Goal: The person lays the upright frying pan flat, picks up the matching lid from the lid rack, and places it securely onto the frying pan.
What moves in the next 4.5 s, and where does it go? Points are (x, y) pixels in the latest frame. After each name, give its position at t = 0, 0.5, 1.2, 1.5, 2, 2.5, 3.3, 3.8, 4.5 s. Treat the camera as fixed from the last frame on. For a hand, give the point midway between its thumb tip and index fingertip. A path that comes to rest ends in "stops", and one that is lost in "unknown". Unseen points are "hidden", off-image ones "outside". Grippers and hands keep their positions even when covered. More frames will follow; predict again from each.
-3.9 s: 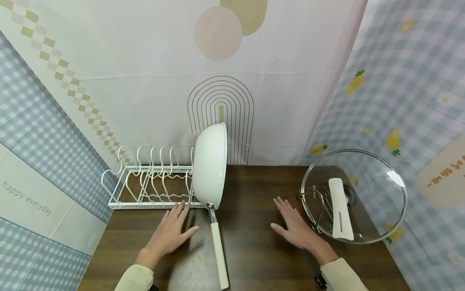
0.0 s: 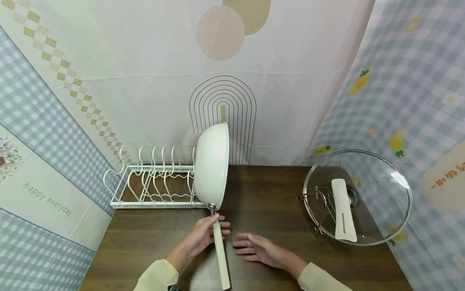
right hand: (244, 234) (239, 238) (234, 242) (234, 244) (227, 247) (222, 250) (217, 253) (218, 254) (218, 257)

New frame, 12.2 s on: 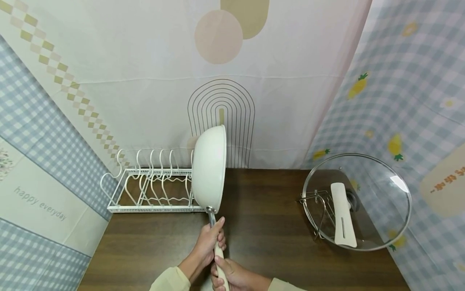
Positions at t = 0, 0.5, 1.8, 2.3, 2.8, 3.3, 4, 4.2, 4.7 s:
white frying pan with cream handle: (209, 171) (210, 169) (206, 165) (205, 163) (203, 161) (202, 158) (198, 152) stops
left hand: (223, 225) (223, 224) (221, 223) (221, 222) (220, 220) (220, 218) (219, 213) stops
right hand: (219, 264) (218, 264) (216, 263) (214, 263) (214, 262) (215, 259) stops

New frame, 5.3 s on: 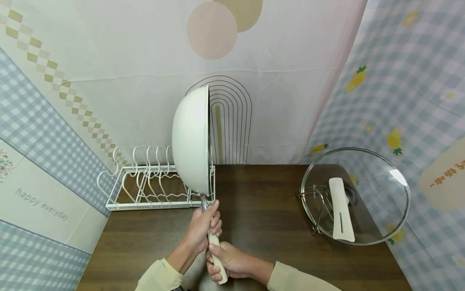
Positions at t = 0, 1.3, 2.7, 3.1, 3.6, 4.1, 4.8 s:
white frying pan with cream handle: (193, 143) (193, 133) (208, 127) (211, 128) (215, 129) (217, 128) (222, 131)
left hand: (216, 210) (219, 207) (231, 204) (232, 203) (236, 201) (237, 202) (241, 204)
right hand: (213, 252) (214, 249) (224, 247) (225, 248) (228, 249) (230, 249) (233, 252)

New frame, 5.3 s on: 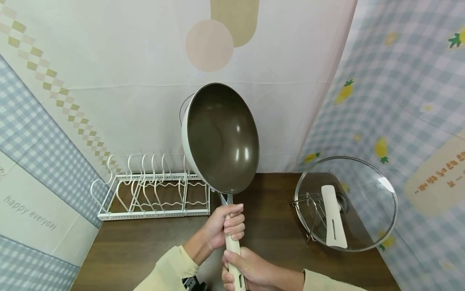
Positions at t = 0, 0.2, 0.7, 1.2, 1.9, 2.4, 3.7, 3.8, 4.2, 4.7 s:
white frying pan with cream handle: (221, 141) (223, 141) (224, 142) (226, 143) (230, 147) (234, 152) (238, 152) (238, 152) (241, 154) (243, 156)
right hand: (228, 260) (228, 260) (228, 261) (229, 262) (231, 266) (233, 272) stops

